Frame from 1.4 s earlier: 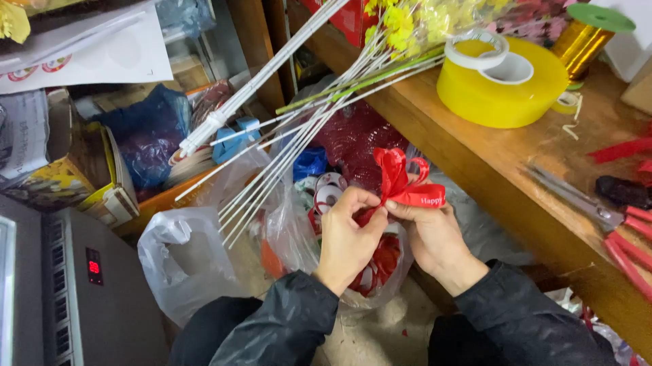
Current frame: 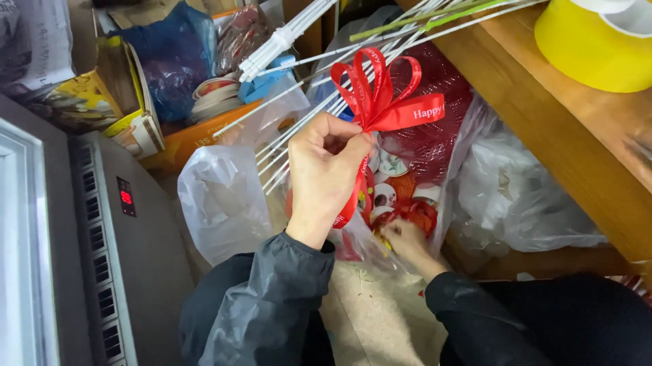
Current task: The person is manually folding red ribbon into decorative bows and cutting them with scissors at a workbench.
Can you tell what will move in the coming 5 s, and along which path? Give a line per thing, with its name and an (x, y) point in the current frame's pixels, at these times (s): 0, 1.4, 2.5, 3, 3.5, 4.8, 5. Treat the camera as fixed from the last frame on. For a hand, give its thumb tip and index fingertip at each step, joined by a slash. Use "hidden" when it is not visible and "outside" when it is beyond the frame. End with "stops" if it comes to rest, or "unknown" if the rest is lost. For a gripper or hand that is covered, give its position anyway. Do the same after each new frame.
red ribbon bow: (375, 117) (422, 145) (419, 149) (413, 146) (408, 142) (364, 133) (371, 140)
left hand: (365, 138)/(365, 133) (422, 154)/(415, 152) (423, 158)/(419, 152) (418, 150)/(412, 147) (416, 151)/(408, 145) (367, 129)/(375, 128) (371, 136)/(380, 135)
right hand: (383, 230)/(384, 231) (614, 114)/(607, 112) (523, 156)/(519, 158) (462, 185)/(450, 175) (411, 230)/(407, 231) unknown

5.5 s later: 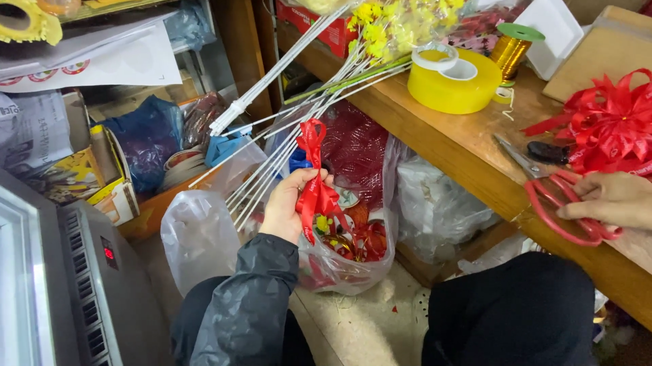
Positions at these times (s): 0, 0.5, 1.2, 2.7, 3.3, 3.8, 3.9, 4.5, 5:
red ribbon bow: (315, 175) (322, 179) (324, 183) (327, 188) (332, 196) (351, 218) (356, 219) (348, 213) (346, 204)
red-handled scissors: (545, 183) (451, 267) (387, 267) (404, 221) (409, 196) (450, 170) (449, 174) (454, 178) (450, 179)
left hand: (314, 172)/(321, 169) (320, 174)/(325, 173) (324, 187)/(319, 186) (326, 196)/(325, 194) (337, 198)/(332, 198) (352, 219)/(353, 217) (356, 220)/(356, 218) (350, 215)/(353, 214) (346, 201)/(351, 203)
right hand: (554, 209)/(571, 206) (483, 273)/(433, 283) (425, 253)/(367, 301) (434, 213)/(398, 250) (400, 223)/(409, 213) (436, 207)/(439, 203) (434, 208)/(440, 205) stops

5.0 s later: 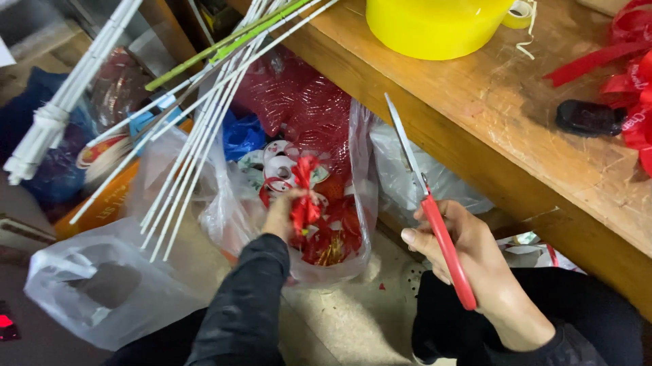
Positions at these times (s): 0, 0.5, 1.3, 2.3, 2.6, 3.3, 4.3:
red ribbon bow: (304, 195) (194, 208) (200, 238) (203, 236) (198, 232) (222, 263) (274, 287)
red-handled scissors: (429, 203) (327, 316) (290, 303) (314, 285) (327, 277) (507, 110) (515, 118)
small ribbon spool: hidden (238, 209) (259, 275) (259, 300) hidden hidden hidden
left hand: (303, 192)/(310, 193) (194, 202)/(202, 201) (198, 235)/(203, 229) (196, 234)/(205, 223) (193, 231)/(202, 220) (224, 271)/(224, 272) (271, 306)/(255, 304)
right hand: (405, 233)/(418, 225) (343, 307)/(313, 355) (299, 288)/(259, 333) (341, 276)/(284, 320) (339, 269)/(313, 313) (497, 135)/(547, 90) (343, 288)/(337, 273)

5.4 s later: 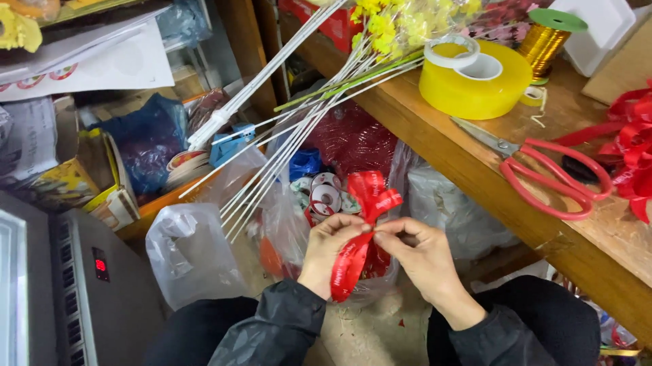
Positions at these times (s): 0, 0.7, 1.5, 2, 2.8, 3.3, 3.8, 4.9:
red ribbon bow: (365, 226) (382, 233) (371, 237) (378, 265) (394, 325) (374, 311) (383, 332) (381, 360)
left hand: (365, 226)/(364, 223) (375, 241)/(376, 234) (365, 228)/(368, 222) unknown
right hand: (377, 236)/(375, 233) (378, 241)/(391, 247) (380, 239)/(381, 238) unknown

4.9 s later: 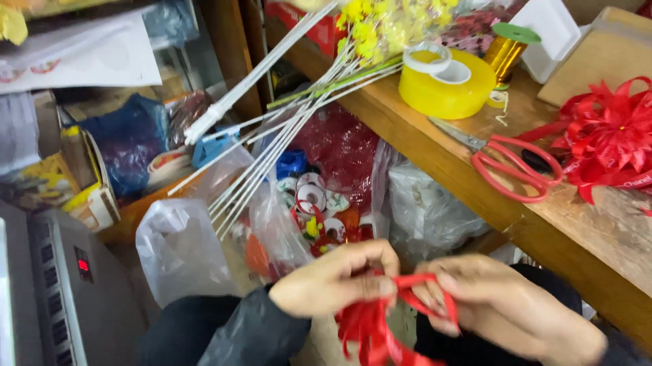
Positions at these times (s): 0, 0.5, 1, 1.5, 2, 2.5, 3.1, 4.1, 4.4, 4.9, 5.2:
red ribbon bow: (372, 320) outside outside outside outside outside outside (415, 348) (382, 307) (389, 313) (407, 329)

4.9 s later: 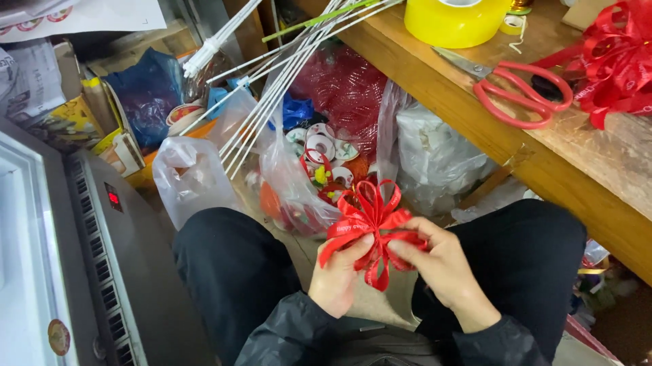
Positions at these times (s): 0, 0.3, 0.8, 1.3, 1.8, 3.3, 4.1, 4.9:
red ribbon bow: (375, 230) (390, 242) (393, 250) (385, 249) (391, 226) (388, 248) (381, 240) (401, 247)
left hand: (370, 237)/(374, 230) (378, 245)/(383, 232) (388, 239)/(392, 242) (389, 247)/(389, 242) (379, 237)/(376, 226) (389, 242)/(399, 231) (380, 236)/(387, 232) (387, 242)/(397, 241)
right hand: (393, 243)/(392, 226) (400, 233)/(400, 231) (401, 232)/(404, 235) (420, 220)/(416, 209) (416, 247)/(416, 239) (412, 247)/(407, 244) (450, 234)/(434, 221) (418, 234)/(416, 234)

